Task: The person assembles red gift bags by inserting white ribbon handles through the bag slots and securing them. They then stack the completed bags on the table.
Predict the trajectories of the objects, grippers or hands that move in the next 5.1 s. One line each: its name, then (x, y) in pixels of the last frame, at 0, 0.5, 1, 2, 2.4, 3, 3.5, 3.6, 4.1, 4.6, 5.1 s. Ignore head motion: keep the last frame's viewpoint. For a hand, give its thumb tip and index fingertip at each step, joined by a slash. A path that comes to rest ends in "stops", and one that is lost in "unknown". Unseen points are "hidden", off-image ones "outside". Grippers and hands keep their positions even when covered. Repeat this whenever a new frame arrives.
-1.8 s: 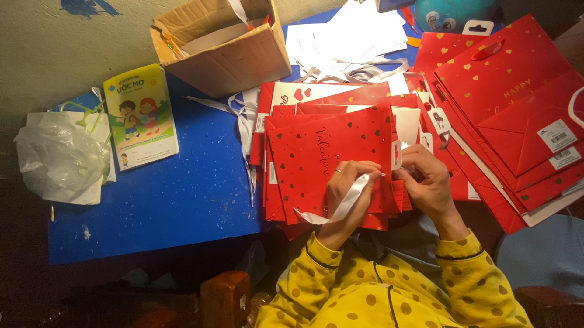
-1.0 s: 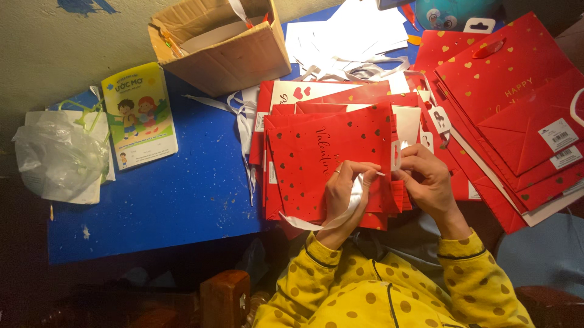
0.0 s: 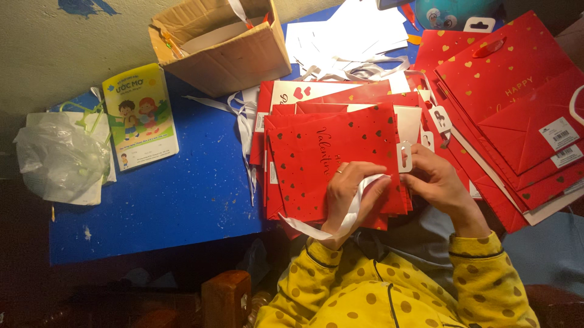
white ribbon handle: (345, 226) (345, 225) (345, 227) (320, 182) (317, 162) (355, 197) (360, 222) (366, 209) (387, 215) (385, 222) (382, 214)
left hand: (387, 182)/(381, 172) (385, 175)/(378, 173) (387, 177)/(381, 174) (337, 179)/(341, 170) (331, 148)/(345, 127) (318, 172)/(353, 188) (323, 179)/(352, 219) (348, 188)/(383, 195) (374, 211)/(411, 214) (385, 199)/(384, 149) (378, 187)/(376, 183)
right hand: (401, 179)/(393, 168) (402, 178)/(395, 168) (404, 174)/(395, 169) (409, 163)/(405, 156) (403, 158)/(401, 153) (400, 163)/(417, 134) (387, 213)/(363, 219) (398, 221)/(374, 224) (385, 208)/(380, 212) (389, 205)/(389, 203) (385, 191)/(386, 182)

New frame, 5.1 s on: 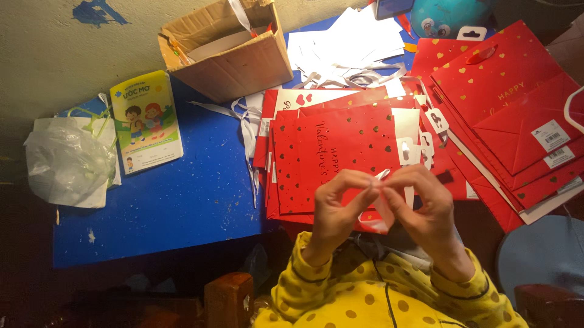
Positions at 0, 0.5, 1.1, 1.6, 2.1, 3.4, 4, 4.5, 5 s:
red Valentine's gift bag: (336, 161) (336, 161) (336, 161) (335, 171) stops
white ribbon handle: (381, 215) (357, 225) (343, 215) (347, 220) (348, 220) (344, 222) (351, 222) (349, 215) (345, 211)
left hand: (377, 188)/(375, 184) (292, 284)/(300, 279) (338, 142)/(348, 144) (355, 158)/(362, 164) (362, 160)/(368, 167) (365, 159)/(366, 168) (372, 154)/(374, 166) (372, 161)/(377, 172) (370, 163)/(377, 170)
right hand: (384, 192)/(385, 184) (384, 204)/(369, 182) (402, 182)/(403, 168) (391, 168)/(398, 143) (409, 152)/(397, 141) (384, 168)/(384, 149) (385, 167)/(383, 152) (399, 158)/(400, 154) (391, 163)/(395, 151)

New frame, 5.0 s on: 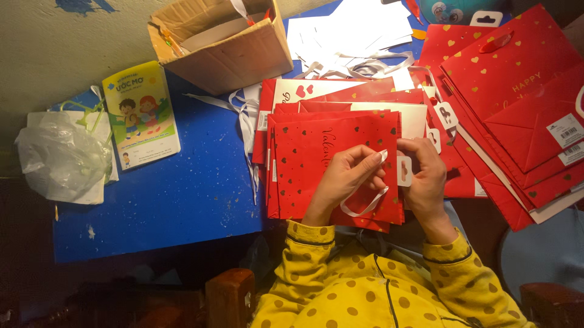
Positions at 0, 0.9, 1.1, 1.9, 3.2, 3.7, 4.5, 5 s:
white ribbon handle: (347, 206) (349, 185) (349, 184) (338, 181) (343, 177) (348, 176) (329, 142) (334, 155)
left hand: (373, 156)/(380, 164) (355, 145)/(363, 158) (356, 146)/(364, 155) (339, 153)/(344, 163) (349, 149)/(359, 149) (357, 155)/(363, 154) (317, 141)/(326, 139) (346, 149)/(355, 148)
right hand: (395, 157)/(399, 145) (410, 149)/(408, 146) (410, 149)/(409, 145) (396, 155)/(394, 142) (394, 157)/(393, 143) (390, 159)/(393, 145) (391, 160)/(391, 151) (385, 166)/(391, 154)

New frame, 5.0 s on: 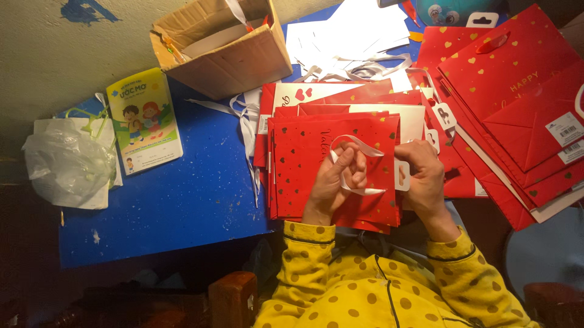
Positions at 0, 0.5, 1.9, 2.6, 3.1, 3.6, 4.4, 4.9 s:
white ribbon handle: (335, 157) (345, 158) (340, 159) (348, 160) (359, 152) (339, 156) (349, 158) (350, 156)
left hand: (346, 150)/(356, 149) (352, 154)/(361, 158) (362, 166)/(365, 163) (347, 165)/(360, 157) (380, 160)/(365, 143) (349, 158)/(341, 149) (359, 158)/(353, 152) (360, 157)/(354, 149)
right hand: (386, 167)/(392, 155) (393, 160)/(396, 143) (405, 152)/(402, 150) (385, 167)/(392, 152) (389, 162)/(396, 152) (386, 163)/(391, 152) (413, 152)/(414, 146) (390, 168)/(389, 155)

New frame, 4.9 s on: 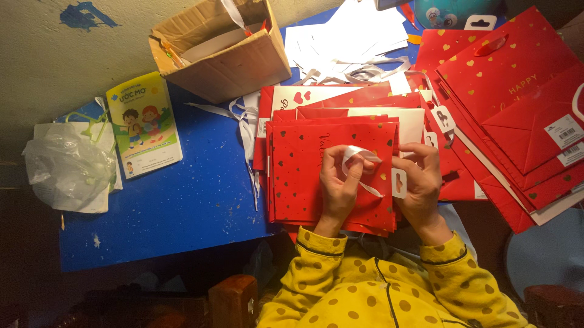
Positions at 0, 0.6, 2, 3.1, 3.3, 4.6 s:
white ribbon handle: (349, 159) (358, 176) (354, 177) (363, 181) stops
left hand: (360, 160)/(353, 152) (361, 168)/(365, 175) (366, 178)/(367, 167) (384, 186)/(373, 150) (385, 186)/(372, 151) (378, 168)/(374, 162)
right hand: (390, 171)/(389, 158) (387, 171)/(386, 158) (396, 162)/(406, 137) (382, 168)/(385, 150) (384, 163)/(388, 151) (397, 158)/(398, 155)

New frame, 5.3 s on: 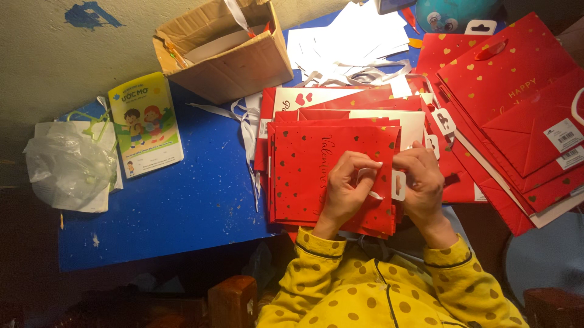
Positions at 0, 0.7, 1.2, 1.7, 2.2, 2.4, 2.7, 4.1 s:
red Valentine's gift bag: (335, 175) (334, 175) (335, 173) (331, 154) (336, 147) (335, 150) (347, 140) (356, 135)
white ribbon handle: (367, 177) (370, 177) (400, 166) (359, 153) (366, 161) (370, 158) (376, 156) (406, 135)
left hand: (372, 172)/(377, 167) (375, 173)/(377, 167) (400, 196)/(386, 158) (360, 172)/(348, 170) (369, 184)/(362, 182) (371, 176)/(363, 178) (374, 178)/(369, 175) (392, 233)/(373, 163)
right hand: (384, 174)/(391, 162) (385, 175)/(391, 160) (434, 145)/(425, 146) (392, 160)/(380, 139) (408, 120)/(375, 111) (402, 126)/(371, 117) (443, 135)/(412, 137) (426, 159)/(434, 129)

